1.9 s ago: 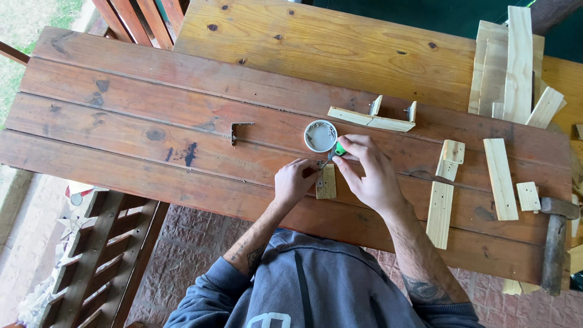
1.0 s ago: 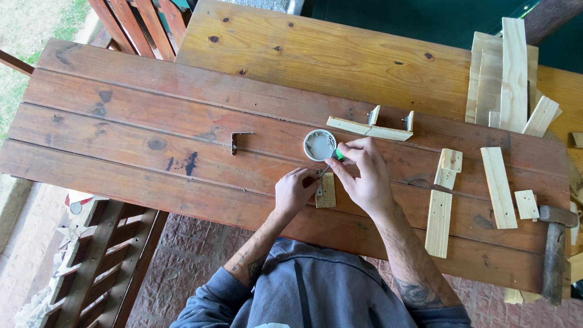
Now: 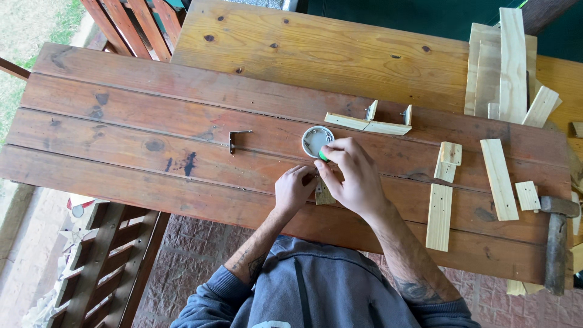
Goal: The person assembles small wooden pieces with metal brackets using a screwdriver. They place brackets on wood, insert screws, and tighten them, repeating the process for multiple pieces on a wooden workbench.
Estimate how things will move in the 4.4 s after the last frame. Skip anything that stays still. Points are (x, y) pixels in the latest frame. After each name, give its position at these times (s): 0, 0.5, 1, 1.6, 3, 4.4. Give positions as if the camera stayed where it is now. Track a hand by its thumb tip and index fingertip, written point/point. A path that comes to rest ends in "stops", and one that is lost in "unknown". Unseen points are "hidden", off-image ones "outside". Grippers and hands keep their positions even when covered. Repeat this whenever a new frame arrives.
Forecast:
green and black screwdriver: (322, 159) (318, 164) (317, 161) (322, 160) (392, 170) (373, 190)
left hand: (318, 180)/(315, 175) (317, 181)/(313, 177) (317, 182)/(313, 180) (318, 188)/(314, 177) (318, 186)/(316, 176) (325, 141)/(324, 134)
right hand: (318, 161)/(322, 151) (319, 165)/(318, 158) (313, 165)/(314, 154) (320, 162)/(318, 144) (410, 181)/(433, 178) (373, 206)/(378, 202)

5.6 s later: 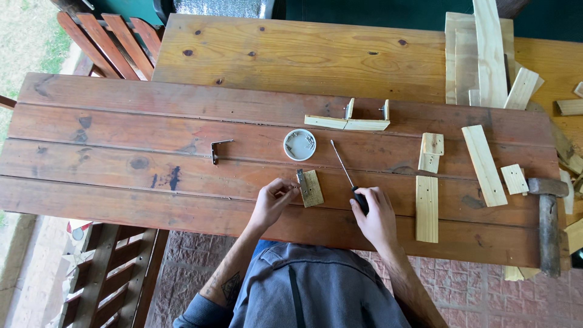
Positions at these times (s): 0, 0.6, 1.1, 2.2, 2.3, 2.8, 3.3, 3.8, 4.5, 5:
green and black screwdriver: (353, 185) (353, 185) (362, 178) (312, 180) (310, 180) (304, 180) (299, 178) (303, 176) (309, 181) (303, 184)
left hand: (297, 190)/(297, 186) (304, 193)/(306, 191) stops
right hand: (353, 200)/(357, 192) (352, 200)/(357, 192) (373, 195)/(376, 179) (317, 182)/(318, 165) (315, 182)/(316, 165) (307, 181)/(302, 167) (303, 181)/(295, 165) (305, 179)/(303, 163) (312, 181)/(321, 171) (295, 189)/(293, 184)

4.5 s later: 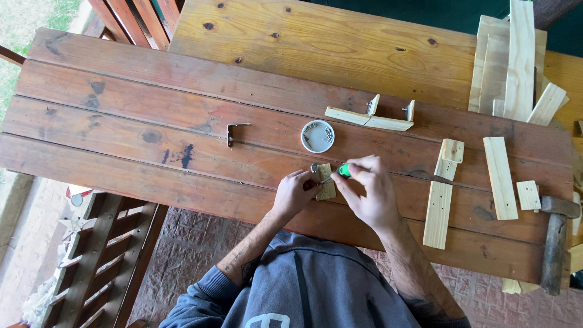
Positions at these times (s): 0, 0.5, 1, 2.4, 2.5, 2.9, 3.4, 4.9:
green and black screwdriver: (334, 176) (331, 178) (327, 181) (325, 172) (323, 172) (328, 169) (333, 174) (400, 172)
left hand: (318, 189)/(318, 182) (319, 188)/(316, 183) (318, 189)/(318, 181) (318, 189)/(313, 184) (317, 190)/(311, 185) (316, 189)/(315, 185) (317, 201)/(320, 182) (315, 199)/(319, 178)
right hand: (337, 176)/(349, 167) (323, 183)/(323, 177) (327, 186)/(324, 178) (326, 180)/(325, 175) (320, 180)/(318, 175) (325, 175)/(326, 169) (331, 180)/(328, 166) (407, 191)/(420, 187)

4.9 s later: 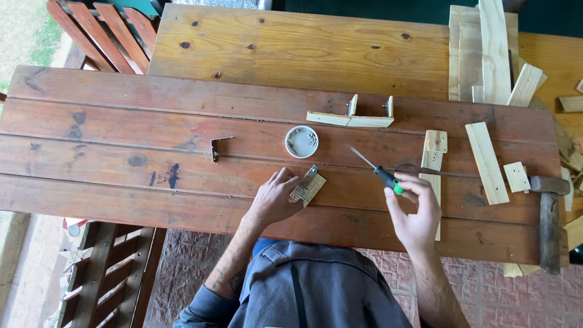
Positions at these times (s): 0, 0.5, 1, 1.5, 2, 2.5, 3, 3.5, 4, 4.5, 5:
green and black screwdriver: (377, 170) (375, 183) (368, 184) stops
rectangular wooden block: (309, 188) (308, 184) (307, 183) (301, 180) (292, 180) (300, 180) (302, 169) stops
small square wooden piece: (436, 141) (436, 141) (439, 141) (362, 165) (312, 184) (313, 185) (305, 185) (304, 183) (305, 183) stops
left hand: (303, 205)/(304, 183) (300, 199)/(303, 172) (302, 199)/(297, 175) (294, 192)/(292, 170) (291, 194)/(292, 165) (301, 192)/(305, 163) (299, 194)/(291, 157) (299, 187)/(287, 159) (299, 187)/(298, 184) (302, 191)/(308, 181) (305, 189)/(306, 180)
right hand: (388, 188)/(400, 182) (361, 212)/(362, 202) (428, 149)/(444, 147) (364, 180)/(368, 155) (319, 195)/(315, 166) (317, 195)/(316, 180) (318, 196)/(316, 195) (316, 196)/(315, 193) (314, 194)/(314, 193) (316, 194)/(313, 187) (315, 195)/(314, 187)

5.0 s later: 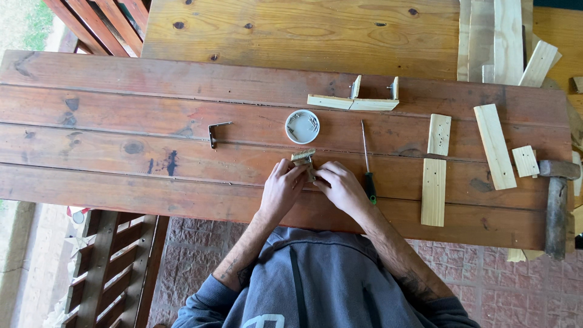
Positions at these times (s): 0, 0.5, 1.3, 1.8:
right hand: (315, 182)/(314, 175) (314, 183)/(316, 177) (312, 128)/(312, 127) (315, 122)/(313, 122)

